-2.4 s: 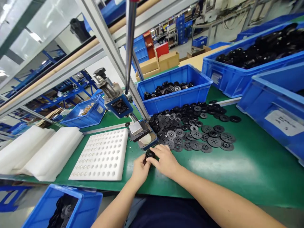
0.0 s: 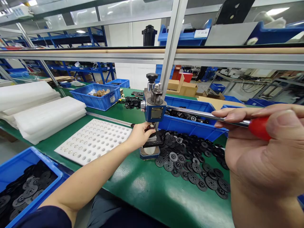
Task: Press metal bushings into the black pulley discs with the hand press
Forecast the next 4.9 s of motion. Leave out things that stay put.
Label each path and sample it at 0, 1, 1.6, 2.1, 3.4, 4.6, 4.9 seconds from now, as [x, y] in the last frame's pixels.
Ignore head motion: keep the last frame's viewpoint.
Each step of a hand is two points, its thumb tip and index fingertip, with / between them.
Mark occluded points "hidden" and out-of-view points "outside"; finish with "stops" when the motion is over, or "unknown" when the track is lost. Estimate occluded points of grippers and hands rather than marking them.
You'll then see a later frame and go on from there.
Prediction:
steel press lever with red knob: [219, 118] [188, 134] [184, 136] [182, 136] [180, 137] [166, 100] [166, 100]
black pulley assembly with bushing: [151, 130] [149, 131] [150, 132] [151, 130] [148, 131] [152, 170] [152, 170]
left hand: [154, 131]/[156, 127] [153, 130]/[151, 128] [153, 131]/[152, 131] [154, 130]/[151, 132] [153, 130]/[149, 129] [151, 172]/[152, 169] [150, 171]/[151, 167]
right hand: [275, 111]/[255, 118] [221, 160]/[211, 157] [205, 165]/[200, 154] [202, 164]/[198, 153] [204, 165]/[196, 155] [159, 166]/[155, 166] [158, 166]/[153, 165]

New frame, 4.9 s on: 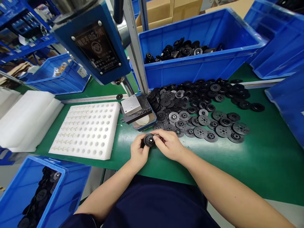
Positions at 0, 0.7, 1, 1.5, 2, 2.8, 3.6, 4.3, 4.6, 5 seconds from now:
small metal bushing: hidden hidden hidden hidden hidden hidden [82, 114] [89, 119] [93, 121] [151, 136]
large black pulley disc: hidden hidden hidden hidden hidden hidden [177, 114] [174, 113] [165, 121] [154, 131]
left hand: [149, 141]/[149, 137] [148, 140]/[147, 137] [149, 140]/[148, 137] [148, 139]/[148, 137] [149, 140]/[147, 136] [154, 142]/[152, 149] [86, 112]/[85, 114] unknown
right hand: [155, 136]/[150, 135] [153, 141]/[150, 136] [155, 140]/[149, 136] [154, 140]/[148, 134] [153, 139]/[150, 133] [169, 104]/[171, 94] [173, 114]/[176, 112] [171, 114]/[170, 111] [163, 122]/[161, 118] [156, 132]/[149, 128]

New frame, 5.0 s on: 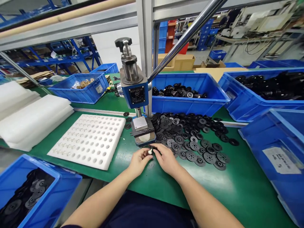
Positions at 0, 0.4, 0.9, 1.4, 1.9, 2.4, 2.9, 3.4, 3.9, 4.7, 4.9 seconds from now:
large black pulley disc: [153, 148] [150, 149] [149, 150] [152, 149] [152, 149] [145, 150] [146, 151] [147, 150] [145, 149] [146, 152] [148, 155]
small black pulley disc: hidden hidden hidden hidden hidden hidden [185, 136] [165, 145] [153, 157] [153, 150] [150, 154]
right hand: [155, 149]/[149, 145] [153, 156]/[145, 144] [151, 164]/[146, 143] [153, 152]/[146, 144] [154, 153]/[148, 146] [167, 140]/[166, 136] [181, 135]/[185, 134] [166, 146]/[165, 140] [151, 162]/[153, 153] [153, 152]/[151, 143] [150, 158]/[147, 149]

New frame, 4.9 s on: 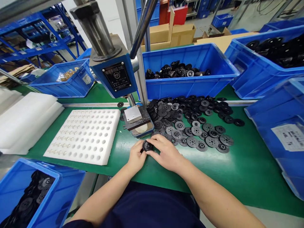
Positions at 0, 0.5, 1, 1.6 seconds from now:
left hand: [148, 147]/[151, 146] [148, 148]/[151, 147] [147, 147]/[150, 149] [149, 149]/[146, 150]
right hand: [148, 150]/[145, 141] [147, 153]/[146, 148] [146, 152]/[144, 145] [150, 140]/[149, 138]

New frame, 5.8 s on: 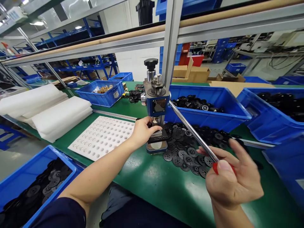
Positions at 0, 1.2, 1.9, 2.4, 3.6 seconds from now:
steel press lever with red knob: [195, 134] [172, 74] stops
large black pulley disc: [154, 127] [162, 159] [161, 160] [163, 160] [164, 161]
small black pulley disc: [154, 125] [164, 158] [161, 160] [165, 160] [164, 161]
left hand: [161, 127]/[157, 125] [162, 162]/[161, 158] [161, 162]/[161, 160] [160, 160]/[164, 159] [160, 160]/[164, 160]
right hand: [219, 159]/[228, 140] [170, 156]/[164, 164] [167, 160]/[162, 158] [168, 159]/[166, 159] [170, 161]/[167, 161]

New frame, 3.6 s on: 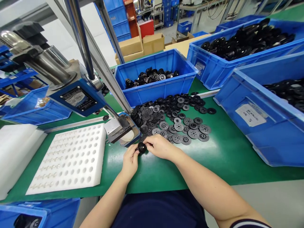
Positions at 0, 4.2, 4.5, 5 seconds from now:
small metal bushing: hidden [50, 183] [48, 188] [129, 165]
left hand: [138, 149]/[142, 146] [56, 183]/[57, 182] [40, 186]/[40, 188] [129, 170]/[129, 165]

